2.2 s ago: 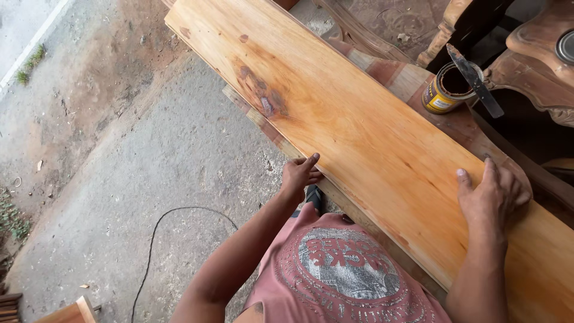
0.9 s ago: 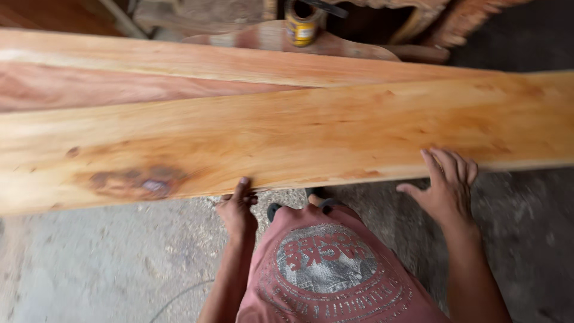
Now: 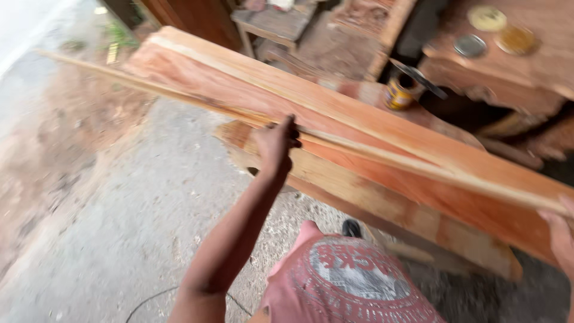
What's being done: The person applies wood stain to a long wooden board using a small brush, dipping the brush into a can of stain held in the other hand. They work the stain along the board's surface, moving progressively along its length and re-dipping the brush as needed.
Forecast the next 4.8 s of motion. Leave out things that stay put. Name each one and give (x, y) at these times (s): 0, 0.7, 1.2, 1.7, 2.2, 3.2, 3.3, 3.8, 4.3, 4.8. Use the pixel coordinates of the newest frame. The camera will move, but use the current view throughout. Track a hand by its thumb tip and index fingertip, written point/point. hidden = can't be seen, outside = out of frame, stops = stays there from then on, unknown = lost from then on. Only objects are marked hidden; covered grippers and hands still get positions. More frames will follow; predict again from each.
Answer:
long pale wooden board: (345, 148) (378, 133) (396, 165) (415, 168) (404, 170) (411, 174) stops
open yellow can of stain: (403, 90) (403, 90) (403, 90) (403, 90) (403, 90) (397, 103) (408, 101) (367, 186) (346, 172) (357, 175)
small knife-like applicator with black handle: (419, 78) (419, 78) (419, 78) (419, 78) (419, 78) (405, 86) (419, 78) (380, 163) (405, 195) (365, 167)
left hand: (291, 115)/(292, 125) (389, 133)/(357, 109) (396, 118)/(364, 111) (393, 113)/(368, 111) (373, 146)/(367, 124) (383, 192)/(377, 164) (378, 193)/(372, 165) (355, 216)/(360, 166) (337, 192)/(343, 150) (342, 191)/(356, 152)
right hand: (547, 210)/(553, 206) (523, 178)/(537, 175) (514, 181)/(527, 192) (486, 166)/(508, 178) (490, 159)/(504, 162) (381, 108)/(410, 79) (393, 101)/(426, 75) (347, 191)/(388, 163) (408, 232)/(415, 215) (383, 199)/(386, 184)

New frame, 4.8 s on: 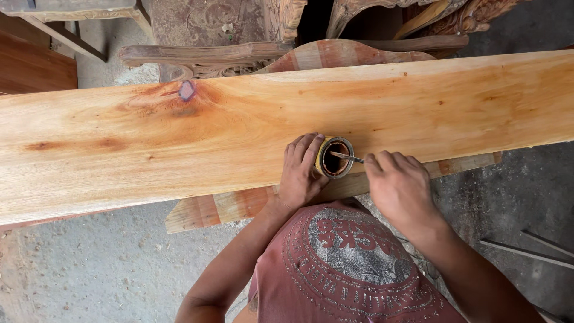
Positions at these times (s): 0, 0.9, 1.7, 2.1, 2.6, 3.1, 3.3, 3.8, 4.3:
open yellow can of stain: (335, 157) (360, 148) (331, 125) (335, 128) (339, 130) (340, 136) stops
small knife-like applicator with black handle: (352, 159) (400, 164) (425, 89) (424, 87) (422, 96) (415, 102) (415, 104) (414, 103) (406, 93)
left hand: (325, 174)/(320, 135) (349, 166)/(343, 126) (340, 142)/(316, 114) (344, 143)/(318, 115) (348, 148)/(319, 118) (345, 152)/(320, 123) (347, 152)/(320, 125) stops
right hand: (377, 172)/(371, 156) (406, 166)/(405, 162) (419, 104)/(414, 95) (420, 100)/(414, 89) (421, 102)/(412, 94) (417, 107)/(409, 99) (416, 108)/(408, 101) (412, 108)/(403, 101) (403, 103)/(394, 94)

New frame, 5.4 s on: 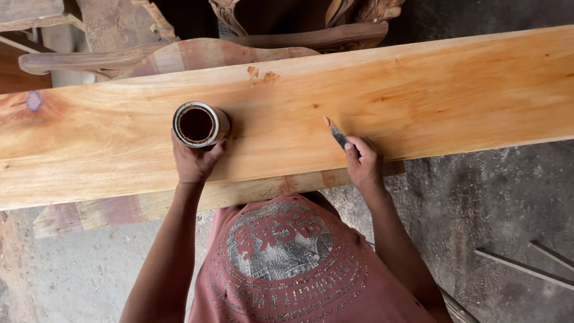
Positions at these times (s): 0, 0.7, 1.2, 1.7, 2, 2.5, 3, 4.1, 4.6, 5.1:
open yellow can of stain: (200, 125) (208, 126) (211, 128) (209, 131) (212, 132) (208, 129) (208, 129) (207, 133) (257, 149) (340, 150)
small knife-like applicator with black handle: (341, 137) (343, 136) (332, 118) (333, 130) (342, 145) (332, 158) (293, 180) (438, 206) (422, 157) (399, 80)
left hand: (225, 142)/(194, 119) (230, 144)/(200, 122) (235, 144)/(208, 124) (232, 148)/(204, 126) (233, 147)/(205, 128) (228, 154)/(201, 133) (230, 171)/(213, 147) (236, 163)/(186, 126) (273, 155)/(234, 138) (342, 165)/(313, 135)
right hand: (348, 144)/(348, 138) (350, 143)/(350, 137) (340, 135)/(336, 122) (341, 142)/(337, 132) (349, 155)/(346, 145) (341, 172)/(342, 162) (300, 190)/(300, 178) (433, 226)/(440, 218) (432, 168)/(431, 159) (411, 99)/(404, 85)

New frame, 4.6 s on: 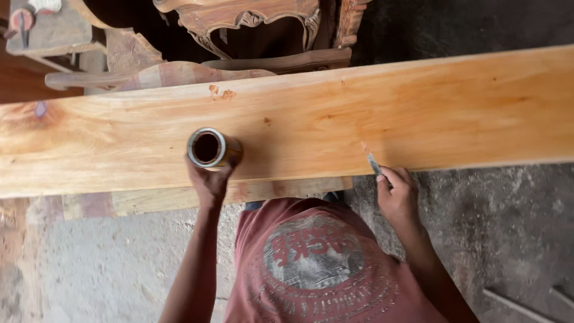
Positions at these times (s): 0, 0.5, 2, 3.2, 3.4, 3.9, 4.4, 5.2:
open yellow can of stain: (211, 149) (287, 152) (282, 150) (285, 152) (288, 152) (265, 201) (268, 208) (383, 179)
small knife-like applicator with black handle: (374, 164) (352, 92) (343, 99) (367, 152) (417, 192) (384, 220) (285, 202) (416, 201)
left hand: (234, 157)/(199, 141) (299, 170)/(272, 141) (296, 168)/(268, 140) (299, 174)/(263, 134) (302, 168)/(275, 132) (283, 216)/(261, 171) (281, 218)/(268, 181) (368, 196)/(360, 151)
right hand: (382, 175)/(383, 166) (364, 110)/(357, 97) (356, 106)/(349, 95) (378, 159)/(376, 153) (424, 204)/(425, 192) (397, 247)/(397, 228) (289, 220)/(289, 204) (435, 215)/(439, 207)

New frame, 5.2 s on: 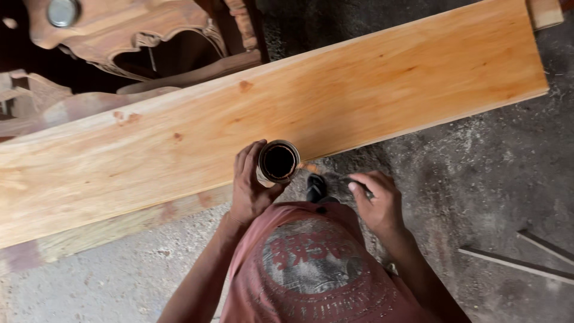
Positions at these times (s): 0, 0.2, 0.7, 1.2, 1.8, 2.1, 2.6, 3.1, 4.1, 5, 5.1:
open yellow can of stain: (279, 161) (285, 141) (244, 136) (257, 135) (265, 134) (265, 135) (258, 137) (276, 126) stops
small knife-like applicator with black handle: (334, 176) (372, 145) (334, 120) (334, 123) (338, 120) (342, 123) (361, 133) (379, 110) (387, 113) (382, 119) (396, 117)
left hand: (286, 181)/(263, 141) (294, 164)/(266, 124) (259, 153)/(224, 131) (266, 156)/(239, 125) (270, 155)/(243, 127) (269, 156)/(244, 128) (268, 157)/(240, 125) (288, 148)/(263, 113) stops
right hand: (352, 184)/(354, 176) (392, 164)/(391, 157) (347, 135)/(342, 125) (347, 140)/(343, 126) (346, 138)/(341, 125) (347, 143)/(343, 131) (367, 146)/(365, 135) (374, 133)/(378, 119) (382, 135)/(382, 120) (389, 136)/(390, 126) (392, 137)/(395, 127)

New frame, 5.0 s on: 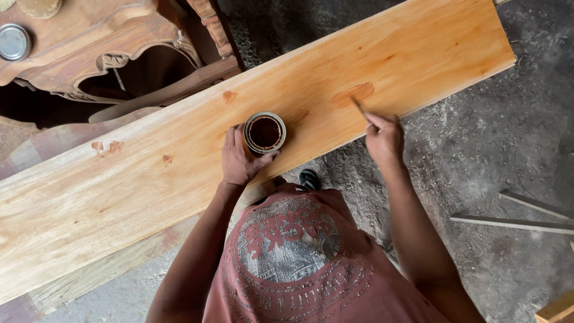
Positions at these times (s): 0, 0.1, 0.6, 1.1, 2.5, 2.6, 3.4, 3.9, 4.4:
small knife-like applicator with black handle: (361, 109) (374, 106) (380, 97) (384, 97) (387, 99) (369, 103) (377, 59) (364, 61) (379, 81)
right hand: (371, 124)/(370, 115) (374, 125)/(374, 115) (380, 111)/(378, 99) (390, 110)/(389, 98) (385, 114)/(383, 104) (376, 116)/(373, 105) (383, 73)/(380, 63) (378, 73)/(375, 63) (385, 98)/(382, 88)

